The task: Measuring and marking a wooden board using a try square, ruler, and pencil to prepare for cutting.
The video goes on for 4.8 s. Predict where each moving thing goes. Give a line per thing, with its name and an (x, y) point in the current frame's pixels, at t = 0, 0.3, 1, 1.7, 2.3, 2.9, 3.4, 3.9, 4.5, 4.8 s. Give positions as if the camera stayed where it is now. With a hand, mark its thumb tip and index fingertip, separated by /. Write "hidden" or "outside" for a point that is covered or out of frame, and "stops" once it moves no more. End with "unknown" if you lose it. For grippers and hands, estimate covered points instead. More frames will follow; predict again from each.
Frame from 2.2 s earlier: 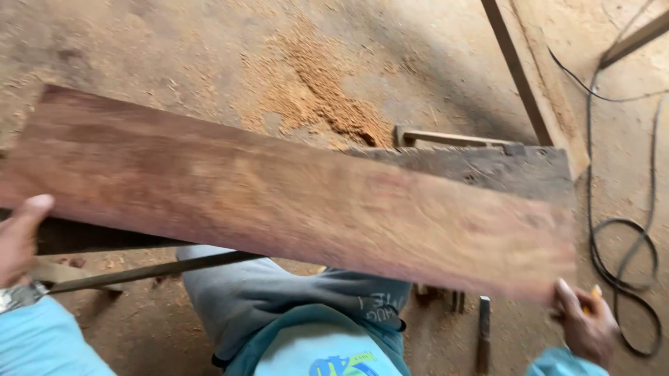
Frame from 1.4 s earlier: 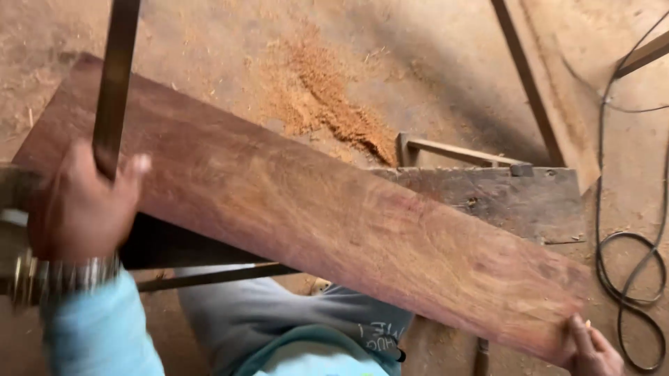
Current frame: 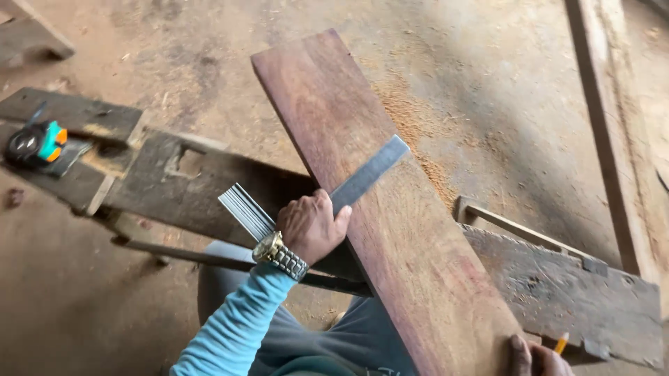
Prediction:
reddish-brown wooden board: hidden (405, 223) (422, 244) (425, 239) (423, 232) (424, 233) (428, 234) (426, 233) (431, 231) (431, 231)
metal try square: (319, 209) (356, 182) (350, 247) (356, 244) (363, 241) (362, 237) stops
yellow pencil: hidden outside (513, 375) (513, 370) (508, 362) (511, 364) (515, 368) (513, 372) (511, 293) (501, 277)
left hand: (349, 208)/(324, 212) (380, 190)/(358, 184) (370, 265)/(375, 235) (378, 260)/(378, 233) (379, 253)/(375, 234) (380, 252)/(378, 226) (380, 248)/(375, 224) (381, 249)/(376, 226) stops

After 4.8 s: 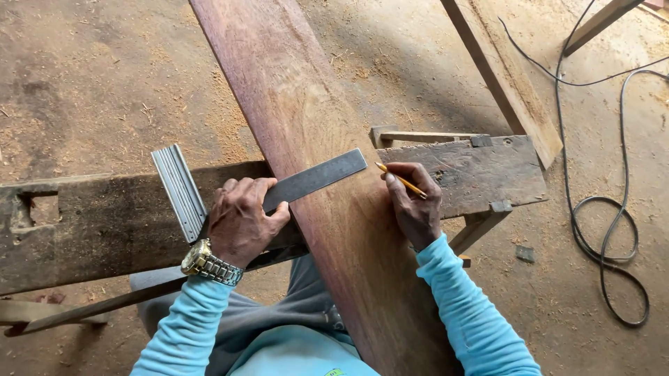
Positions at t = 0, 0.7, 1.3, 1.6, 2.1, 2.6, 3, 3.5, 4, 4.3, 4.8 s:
reddish-brown wooden board: (324, 167) (324, 167) (324, 167) (324, 167) (324, 167) (324, 167) (324, 167) (324, 167) (324, 167) (327, 157) (319, 141)
metal try square: (261, 201) (262, 200) (262, 202) (260, 202) (259, 204) (260, 204) (260, 203) (260, 200) (263, 200) (190, 196) (156, 217)
yellow pencil: (401, 181) (397, 181) (395, 183) (394, 183) (392, 182) (391, 181) (393, 181) (394, 179) (394, 178) (420, 178) (401, 166)
left hand: (284, 205)/(273, 183) (282, 205)/(270, 185) (286, 207)/(274, 186) (284, 206)/(273, 186) (284, 207)/(274, 188) (285, 206)/(273, 187) (285, 207)/(274, 188) (285, 204)/(274, 185) (286, 205)/(275, 186) (216, 193)/(199, 170) (167, 226)/(143, 212)
right hand: (390, 177)/(389, 169) (387, 177)/(386, 168) (384, 179)/(383, 170) (383, 179)/(382, 170) (380, 179)/(379, 170) (382, 180)/(380, 172) (382, 180)/(380, 172) (382, 178)/(380, 170) (385, 175)/(384, 167) (406, 169)/(410, 153) (381, 164)/(391, 146)

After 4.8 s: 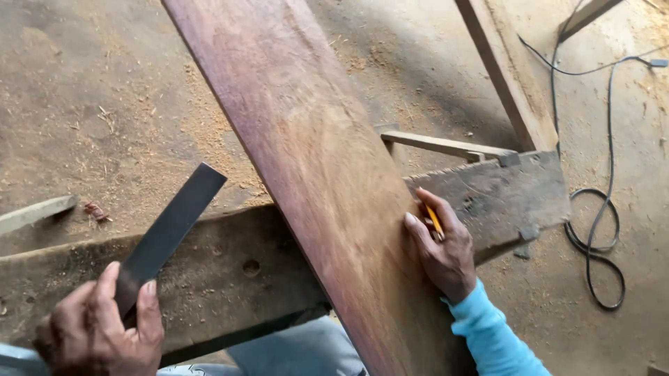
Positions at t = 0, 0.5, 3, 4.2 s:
reddish-brown wooden board: (340, 188) (319, 135) (390, 171) (301, 170)
metal try square: (131, 280) (30, 286) outside outside
left hand: (147, 293)/(113, 278) (127, 295)/(81, 276) outside (62, 91)/outside
right hand: (410, 215)/(419, 190) (414, 224)/(425, 199) (449, 312)/(448, 331) (501, 318)/(532, 342)

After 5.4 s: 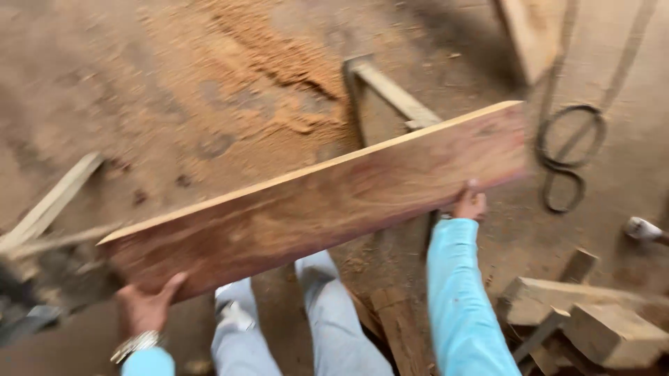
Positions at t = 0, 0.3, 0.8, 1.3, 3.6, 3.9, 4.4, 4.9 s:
reddish-brown wooden board: (329, 198) (362, 192) (353, 196) (318, 184) (339, 181) (331, 182) (358, 164) (335, 189)
metal try square: (21, 298) (21, 298) (21, 298) (21, 298) (21, 298) (21, 298) (21, 298) (37, 283)
yellow pencil: hidden (505, 197) (370, 223) (347, 220) (342, 207) (335, 209) (371, 199) hidden
left hand: (181, 276)/(162, 270) (202, 264)/(165, 268) (185, 189)/(186, 193) (169, 185)/(173, 190) unknown
right hand: (474, 179)/(468, 186) (499, 184)/(491, 196) (397, 231)/(375, 214) (360, 223)/(353, 213) (368, 200)/(341, 194) (361, 199)/(332, 195) (396, 186)/(365, 189) (367, 208)/(357, 215)

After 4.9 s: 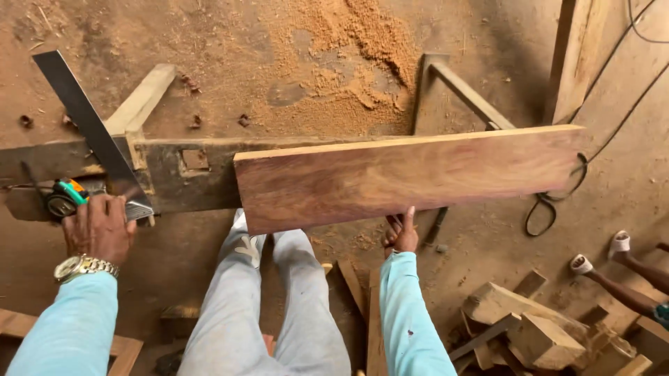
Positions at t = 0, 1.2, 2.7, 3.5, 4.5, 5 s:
reddish-brown wooden board: (408, 180) (426, 170) (430, 178) stops
metal try square: (110, 157) (275, 212) (202, 222) (312, 222) (309, 196) (310, 194)
left hand: (135, 223)/(128, 194) (273, 243)/(264, 216) (201, 237)/(188, 220) (290, 203)/(298, 179) (282, 218)/(304, 191) (282, 219)/(303, 190)
right hand: (419, 209)/(402, 214) (407, 186)/(398, 207) (479, 173)/(465, 189) (316, 249)/(317, 232) (317, 237)/(318, 227) (317, 237)/(317, 227)

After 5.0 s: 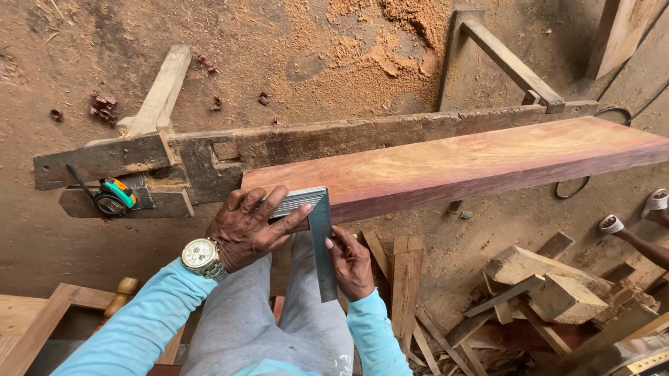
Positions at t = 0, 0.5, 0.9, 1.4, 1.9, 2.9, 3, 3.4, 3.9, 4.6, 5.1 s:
metal try square: (319, 225) (318, 225) (319, 224) (319, 222) (318, 222) (318, 222) (319, 222) (319, 222) (318, 222) (325, 228) (473, 215)
yellow pencil: hidden hidden hidden hidden (346, 249) (346, 236) (347, 237) (350, 253) (348, 232) (359, 268) (477, 260)
left hand: (289, 234)/(310, 207) (290, 233)/(310, 208) (290, 234)/(309, 208) (288, 234)/(309, 207) (285, 230)/(308, 207) (286, 229)/(308, 207) (285, 228)/(308, 207) (284, 230)/(308, 207) (285, 227)/(307, 205) (295, 242)/(316, 205) (449, 214)/(482, 201)
right hand: (327, 242)/(327, 229) (326, 243)/(327, 229) (327, 243)/(327, 229) (341, 239)/(340, 226) (339, 239)/(341, 225) (336, 229)/(339, 214) (336, 230)/(339, 215) (339, 246)/(342, 231) (337, 226)/(340, 210) (349, 257)/(342, 247) (466, 249)/(464, 239)

